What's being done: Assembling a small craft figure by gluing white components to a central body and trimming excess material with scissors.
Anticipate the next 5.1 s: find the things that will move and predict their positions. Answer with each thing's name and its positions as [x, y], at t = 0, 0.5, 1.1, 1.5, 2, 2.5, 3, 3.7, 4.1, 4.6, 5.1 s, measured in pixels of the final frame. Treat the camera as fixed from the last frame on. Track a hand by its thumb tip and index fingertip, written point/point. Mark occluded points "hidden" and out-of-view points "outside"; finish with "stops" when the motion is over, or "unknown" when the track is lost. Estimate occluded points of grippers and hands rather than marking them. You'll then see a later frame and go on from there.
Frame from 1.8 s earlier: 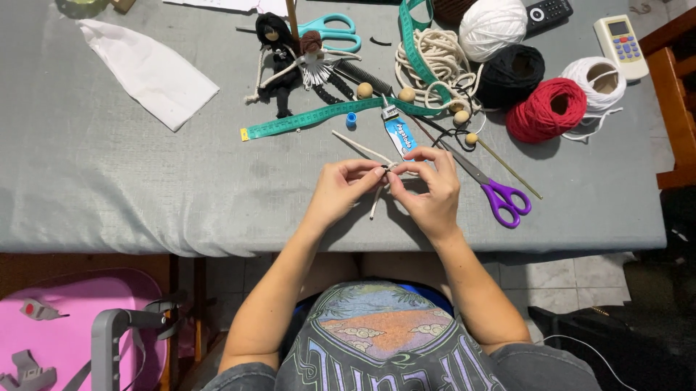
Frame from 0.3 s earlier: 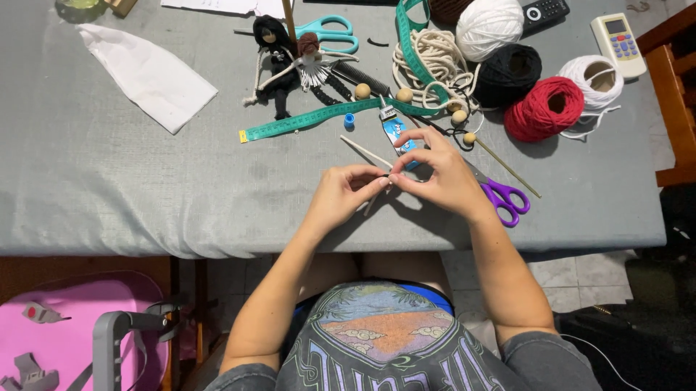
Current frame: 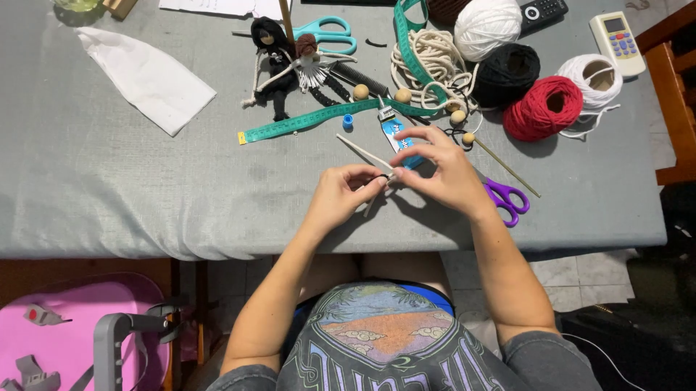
left hand: [386, 182]/[386, 174] [389, 183]/[388, 174] [387, 182]/[386, 176] [387, 181]/[387, 174] [383, 178]/[383, 170] [387, 182]/[386, 175] [388, 183]/[389, 179] [386, 176]/[385, 174] [383, 177]/[383, 174] [378, 176]/[375, 169] [374, 173]/[372, 173]
right hand: [394, 173]/[394, 164] [389, 181]/[394, 173] [396, 174]/[397, 176] [393, 180]/[396, 175] [391, 178]/[390, 154] [386, 177]/[386, 173] [389, 177]/[394, 177] [388, 177]/[388, 172] [385, 173]/[386, 176] [389, 154]/[393, 131] [381, 111]/[375, 91]

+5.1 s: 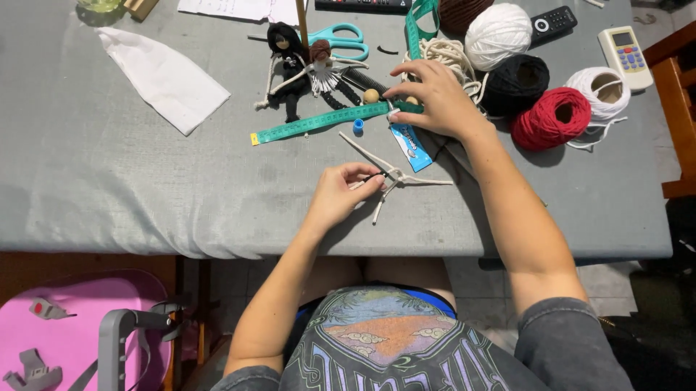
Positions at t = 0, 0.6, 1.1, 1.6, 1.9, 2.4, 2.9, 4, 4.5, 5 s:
right hand: [390, 118]/[386, 98] [392, 119]/[390, 93] [401, 163]/[405, 160] [393, 176]/[389, 175] [401, 177]/[398, 167] [388, 179]/[392, 175] [387, 176]/[392, 175] [401, 164]/[394, 162] [387, 173]/[389, 171] [391, 175]/[394, 175]

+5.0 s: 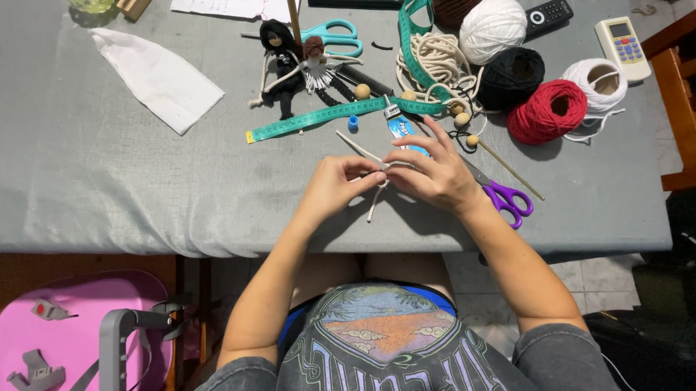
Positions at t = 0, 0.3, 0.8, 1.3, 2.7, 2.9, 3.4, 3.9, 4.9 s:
blue glue tube: [401, 130] [401, 130] [401, 130] [401, 130] [401, 130] [401, 130] [401, 130] [397, 124] [391, 108]
left hand: [385, 179]/[385, 171] [385, 185]/[386, 178] [385, 182]/[384, 176] [381, 176]/[380, 173] [338, 138]/[329, 138] [346, 81]/[349, 71] [350, 86]/[356, 84] [364, 125]/[352, 102] [395, 111]/[398, 91]
right hand: [386, 170]/[390, 170] [388, 179]/[392, 176] [388, 182]/[392, 178] [386, 182]/[389, 160] [411, 154]/[415, 150] [428, 136]/[429, 141] [413, 107]/[405, 106] [390, 132]/[411, 109] [397, 118]/[407, 93]

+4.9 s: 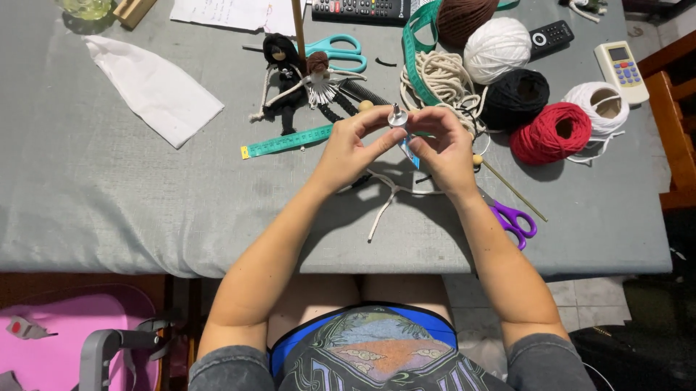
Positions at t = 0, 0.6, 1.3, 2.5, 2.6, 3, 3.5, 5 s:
blue glue tube: [405, 136] [400, 127] [393, 117] [391, 111] stops
left hand: [403, 134]/[406, 113] [402, 123]/[404, 100] [399, 120]/[401, 98] [400, 114]/[401, 96] stops
right hand: [404, 139]/[414, 113] [394, 154]/[402, 123] [385, 152]/[394, 121] [385, 149]/[391, 120] stops

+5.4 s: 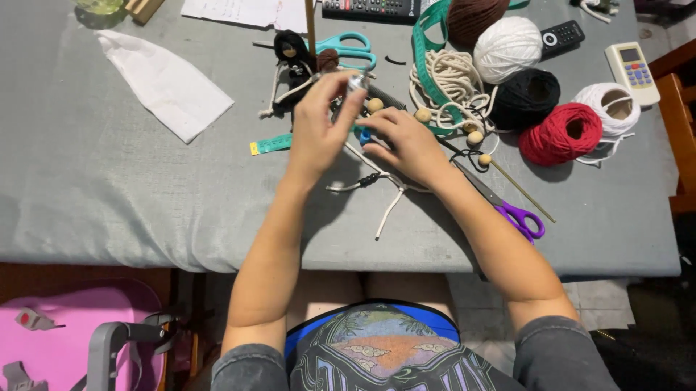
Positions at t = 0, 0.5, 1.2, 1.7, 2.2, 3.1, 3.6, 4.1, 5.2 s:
white cord figure with black wrap: [389, 182] [389, 182] [389, 182] [389, 182] [389, 182] [375, 188] [397, 182] [398, 203] [399, 182]
blue glue tube: [355, 87] [377, 112] [356, 114] [349, 113] [347, 114] [290, 150] [291, 159] stops
small blue glue cap: [364, 137] [420, 107] [403, 118] [400, 124] [395, 127] [331, 147] stops
left hand: [360, 91]/[364, 79] [391, 121]/[391, 99] [387, 121]/[389, 106] [391, 121]/[390, 110] [391, 120]/[389, 112] [322, 155]/[326, 130] [365, 213]/[367, 195] [363, 224]/[367, 222] [420, 253]/[409, 201]
right hand: [364, 147]/[357, 122] [408, 116]/[423, 96] [405, 116]/[404, 111] [410, 112]/[409, 154] [405, 115]/[400, 147] [365, 188]/[365, 168] [397, 144]/[397, 132] [410, 225]/[413, 221] [422, 178]/[407, 168]

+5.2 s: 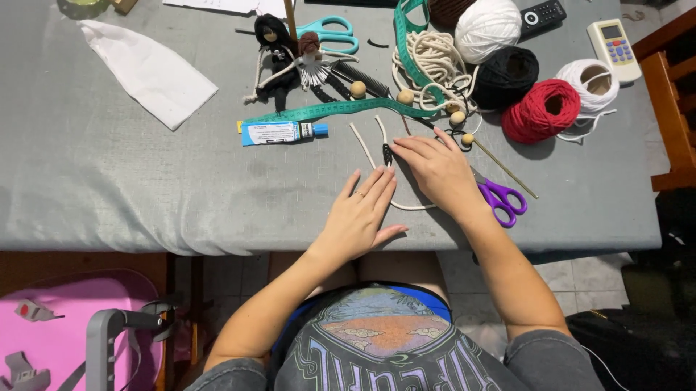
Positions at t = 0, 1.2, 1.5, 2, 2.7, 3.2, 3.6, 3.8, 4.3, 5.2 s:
white cord figure with black wrap: [385, 161] [381, 185] stops
green measuring tape: [339, 108] [339, 108] [343, 108] [326, 85] [278, 102] [300, 100] [306, 102] [315, 98] [328, 95] [332, 95]
black cord piece: [455, 135] [430, 136] [465, 94] [391, 82] [317, 103] [297, 94] [311, 98] [323, 92] [337, 90] [342, 92]
left hand: [407, 230]/[395, 181] [267, 108]/[271, 100] [268, 122]/[259, 114] [283, 94]/[277, 83] [297, 116]/[297, 84] [276, 100]/[300, 91] [258, 92]/[281, 84] [243, 93]/[266, 86] [236, 94]/[258, 88] [228, 96]/[248, 88]
right hand: [408, 157]/[393, 149] [422, 142]/[423, 140] [463, 82]/[466, 59] [382, 81]/[383, 72] [282, 103]/[290, 93] [298, 109]/[298, 76] [354, 105]/[347, 109] [387, 95]/[380, 100] [415, 92]/[408, 90] [430, 98]/[419, 91]

